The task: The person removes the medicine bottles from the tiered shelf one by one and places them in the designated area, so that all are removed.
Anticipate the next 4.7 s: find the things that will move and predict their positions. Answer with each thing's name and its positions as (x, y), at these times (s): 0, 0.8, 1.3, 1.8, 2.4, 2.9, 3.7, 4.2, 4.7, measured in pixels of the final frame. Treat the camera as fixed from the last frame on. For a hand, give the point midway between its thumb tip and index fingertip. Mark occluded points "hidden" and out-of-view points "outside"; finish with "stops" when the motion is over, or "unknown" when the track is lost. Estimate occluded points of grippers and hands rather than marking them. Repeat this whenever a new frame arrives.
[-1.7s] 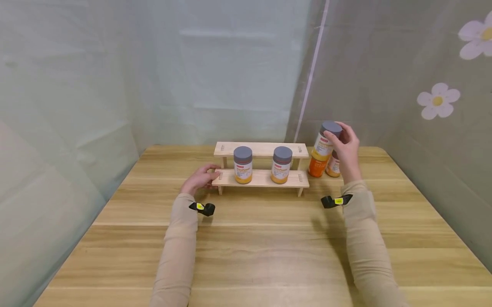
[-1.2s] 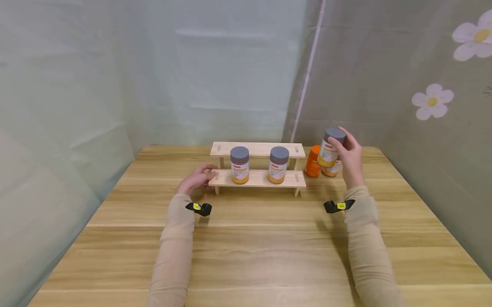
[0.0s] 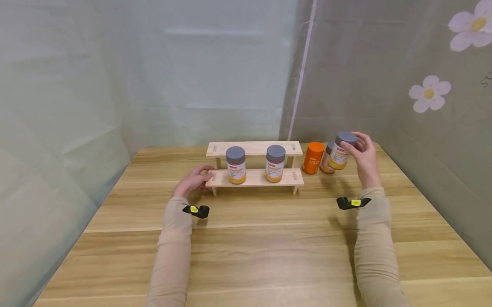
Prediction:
white and yellow medicine bottle with gray cap: (342, 151) (354, 163) (354, 165) (354, 164) (354, 159) (354, 160) (351, 156) stops
right hand: (339, 138) (347, 151) (351, 153) (351, 160) (353, 157) (350, 159) (349, 155) (361, 144) (336, 136)

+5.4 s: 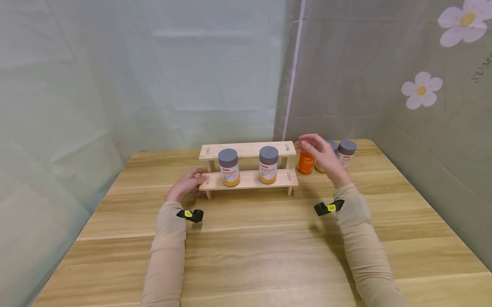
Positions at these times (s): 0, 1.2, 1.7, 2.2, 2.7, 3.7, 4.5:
white and yellow medicine bottle with gray cap: (268, 165) (268, 165) (268, 165) (274, 161) (284, 157) (311, 155) (316, 161)
right hand: (293, 141) (265, 156) (261, 158) (268, 153) (278, 149) (305, 147) (310, 154)

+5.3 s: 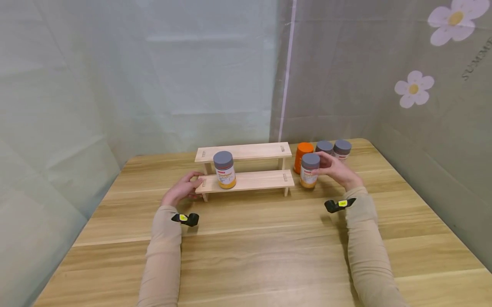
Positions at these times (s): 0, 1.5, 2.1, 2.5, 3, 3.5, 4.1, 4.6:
right hand: (303, 164) (308, 154) (306, 144) (307, 141) (297, 144) (282, 151) (268, 151) (248, 153)

